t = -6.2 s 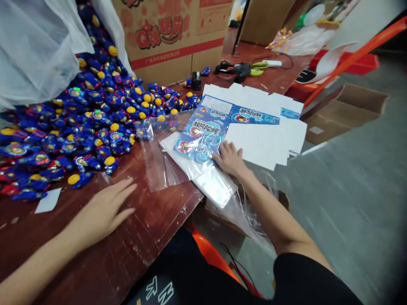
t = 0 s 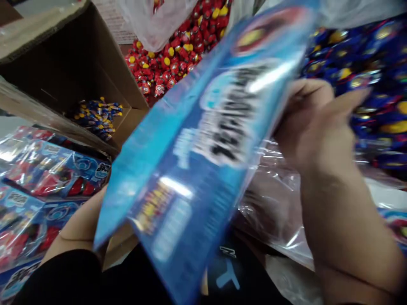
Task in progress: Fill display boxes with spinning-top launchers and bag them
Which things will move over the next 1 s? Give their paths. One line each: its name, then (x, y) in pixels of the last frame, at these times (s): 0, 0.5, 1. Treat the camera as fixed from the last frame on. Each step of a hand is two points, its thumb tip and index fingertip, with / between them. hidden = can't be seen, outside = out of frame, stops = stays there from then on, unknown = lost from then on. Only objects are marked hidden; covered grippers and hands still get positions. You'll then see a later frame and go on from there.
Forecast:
blue cardboard display box: hidden (191, 124) (193, 133)

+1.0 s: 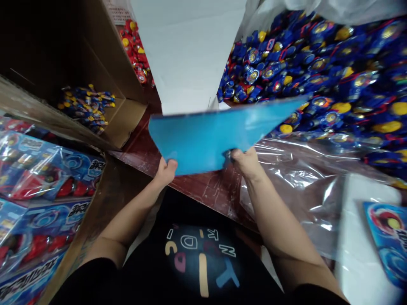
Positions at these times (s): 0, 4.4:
blue cardboard display box: (200, 127) (179, 103)
right hand: (232, 152)/(218, 134) (229, 122)/(224, 108)

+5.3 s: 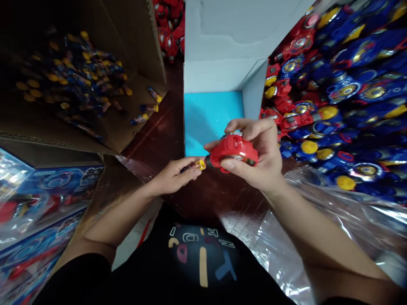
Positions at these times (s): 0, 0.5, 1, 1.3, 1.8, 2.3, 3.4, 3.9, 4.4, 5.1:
red top launcher: (233, 152) (227, 152) (222, 146) (224, 130) (212, 89) (198, 90) stops
red top launcher: hidden hidden hidden hidden hidden hidden (265, 173) (244, 177) (221, 122) (202, 115)
yellow-capped candy tube: (194, 166) (199, 157) (196, 152) (194, 141) (195, 101) hidden hidden hidden hidden hidden
yellow-capped candy tube: hidden hidden hidden hidden hidden hidden (207, 168) (208, 179) (201, 123) hidden
left hand: (203, 171)/(204, 168) (209, 162)/(204, 149) (188, 146)/(192, 149) (196, 145)/(198, 131) (208, 167)/(219, 159) (200, 153)/(209, 145) (208, 177)/(215, 169) (210, 182)/(215, 172) (214, 172)/(217, 157) (157, 117)/(159, 104)
right hand: (217, 170)/(237, 142) (226, 145)/(229, 133) (219, 140)/(217, 134) (218, 129)/(220, 114) (205, 97)/(194, 82) (207, 89)/(203, 70) (246, 187)/(248, 161) (226, 193)/(228, 173) (222, 126)/(219, 115) (240, 108)/(242, 71)

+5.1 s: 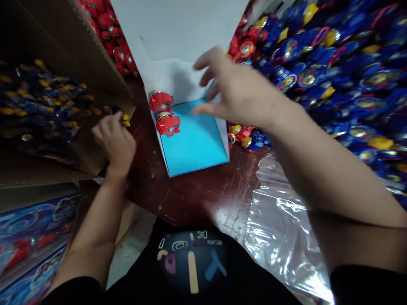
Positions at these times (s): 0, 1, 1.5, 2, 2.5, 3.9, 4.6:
red top launcher: hidden (233, 176) (227, 181) (228, 186) (211, 148) (177, 150) (177, 150)
red top launcher: hidden hidden hidden hidden hidden (248, 134) (230, 208)
yellow-capped candy tube: (121, 117) (199, 187) (190, 187) (192, 195) (179, 154) hidden hidden
left hand: (130, 134)/(130, 121) (205, 192)/(208, 180) (196, 191)/(200, 186) (197, 194)/(199, 201) (157, 154)/(154, 130) unknown
right hand: (201, 115)/(194, 83) (217, 190)/(226, 154) (215, 210)/(217, 153) (225, 197)/(228, 191) (211, 158)/(200, 131) (245, 139)/(255, 128) (226, 218)/(221, 207)

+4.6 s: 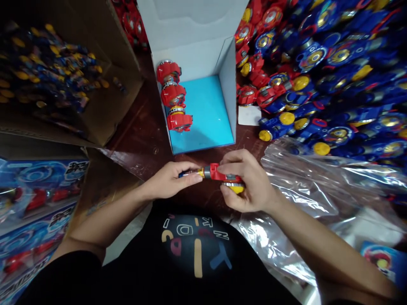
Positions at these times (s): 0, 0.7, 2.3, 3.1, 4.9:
red top launcher: (226, 175) (219, 165) (184, 143) stops
red top launcher: hidden hidden (276, 139) (238, 182) (233, 132)
yellow-capped candy tube: (193, 173) (184, 169) hidden hidden hidden
left hand: (205, 178)/(207, 174) (194, 177)/(192, 163) unknown
right hand: (221, 186)/(216, 173) (219, 178)/(228, 136) (283, 139)/(281, 113) (247, 201)/(275, 177) (275, 128)/(289, 87)

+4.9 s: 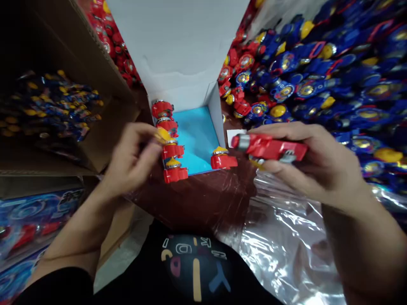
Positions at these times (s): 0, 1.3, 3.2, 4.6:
red top launcher: (270, 149) (246, 114) (216, 137) (216, 137)
blue top launcher: hidden hidden (276, 157) (238, 178)
yellow-capped candy tube: (159, 136) (212, 132) hidden hidden
yellow-capped candy tube: hidden hidden (168, 152) (182, 169)
left hand: (151, 140)/(151, 127) (228, 181)/(234, 157) (173, 161)/(178, 146) (184, 181)/(193, 160)
right hand: (252, 165)/(255, 137) (244, 130)/(250, 96) (272, 166)/(283, 151) (223, 175)/(224, 120)

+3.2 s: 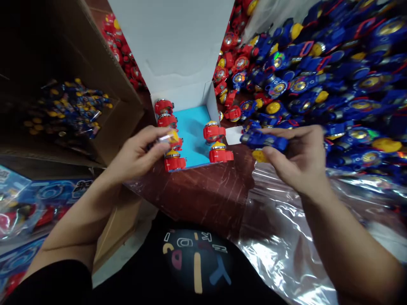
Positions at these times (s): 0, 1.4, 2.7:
blue top launcher: (264, 142) (222, 152) (209, 130)
yellow-capped candy tube: (167, 139) (178, 152) (176, 143)
left hand: (171, 146)/(175, 135) (180, 162)/(186, 143) (180, 137)/(188, 136)
right hand: (261, 151)/(269, 137) (212, 155)/(200, 100) (215, 159)/(208, 93)

